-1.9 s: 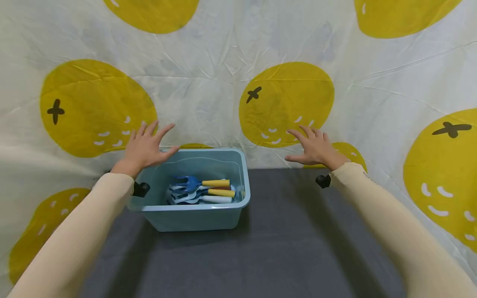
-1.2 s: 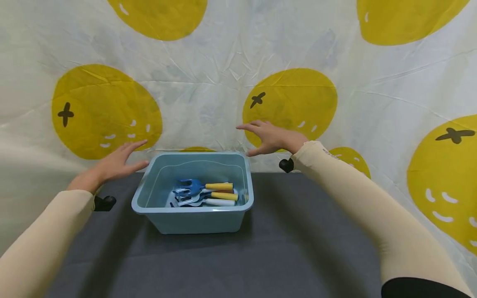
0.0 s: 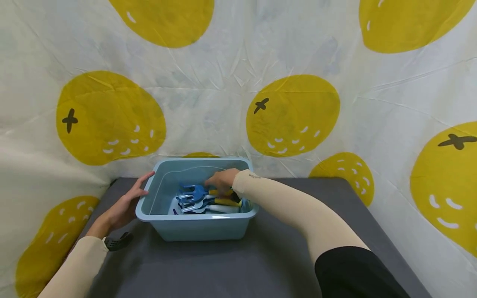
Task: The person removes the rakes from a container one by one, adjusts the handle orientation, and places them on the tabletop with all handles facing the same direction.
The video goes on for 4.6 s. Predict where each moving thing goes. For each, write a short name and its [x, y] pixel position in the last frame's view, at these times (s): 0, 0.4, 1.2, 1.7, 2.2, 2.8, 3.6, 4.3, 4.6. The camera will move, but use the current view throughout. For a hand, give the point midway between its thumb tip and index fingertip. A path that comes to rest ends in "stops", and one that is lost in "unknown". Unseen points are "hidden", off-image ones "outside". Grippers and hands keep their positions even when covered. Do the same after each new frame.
blue rake with yellow handle: [208, 192] [207, 192] [208, 171] [232, 150] [274, 151] [311, 178] [327, 194] stops
right hand: [216, 193] [215, 193] [217, 174] [242, 156] [282, 159] [319, 186] [334, 200] stops

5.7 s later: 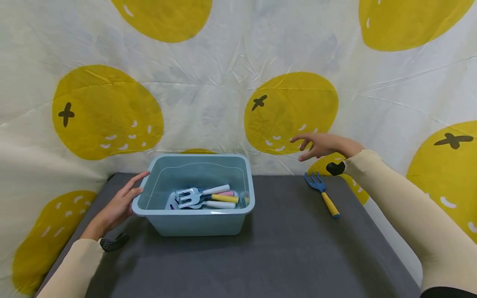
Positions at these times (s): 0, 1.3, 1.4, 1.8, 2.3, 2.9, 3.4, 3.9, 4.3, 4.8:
light blue rake with pale handle: [202, 193] [202, 193] [202, 193] [202, 193] [201, 193] [201, 191] [205, 178] [218, 161] [243, 156] [276, 169]
right hand: [300, 151] [210, 182] [209, 186] [210, 195] [211, 192] [211, 190] [216, 179] [230, 164] [253, 162] [285, 175]

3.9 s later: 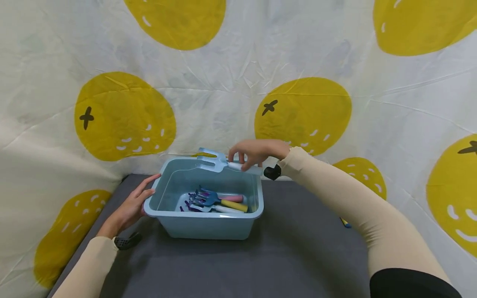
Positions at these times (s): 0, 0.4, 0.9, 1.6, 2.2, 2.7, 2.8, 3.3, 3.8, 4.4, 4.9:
light blue rake with pale handle: [228, 164] [253, 160] [286, 173] [307, 190] [314, 196] stops
right hand: [239, 167] [263, 166] [295, 180] [315, 196] [322, 202] [323, 204] [323, 204] [323, 194] [311, 172] [289, 157] [265, 158]

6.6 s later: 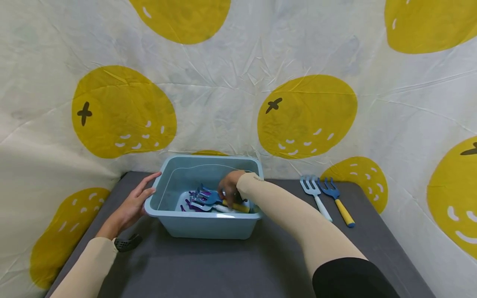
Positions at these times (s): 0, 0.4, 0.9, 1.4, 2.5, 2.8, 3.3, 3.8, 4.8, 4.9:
blue rake with yellow handle: [222, 201] [221, 203] [220, 201] [217, 188] [248, 158] [264, 154] [286, 163] [294, 177] [297, 195] [297, 195]
right hand: [231, 205] [232, 206] [230, 203] [227, 192] [259, 164] [274, 161] [295, 170] [302, 184] [305, 200] [305, 201]

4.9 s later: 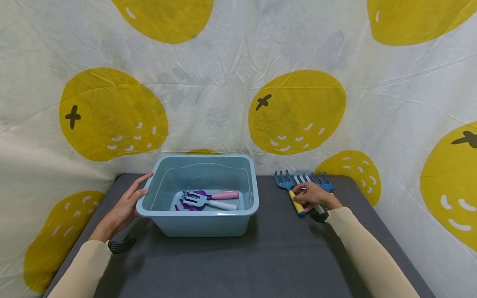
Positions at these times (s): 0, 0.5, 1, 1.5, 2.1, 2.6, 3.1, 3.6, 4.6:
right hand: [298, 196] [298, 197] [299, 198] [295, 181] [267, 159] [238, 163] [215, 187] [218, 205] [218, 205]

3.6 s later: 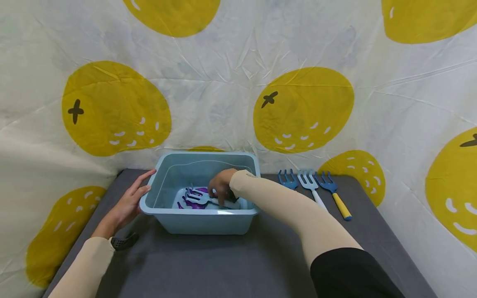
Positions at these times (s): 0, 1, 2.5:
light blue rake with pale handle: [211, 199] [210, 199] [287, 174]
right hand: [221, 203] [222, 203] [297, 181]

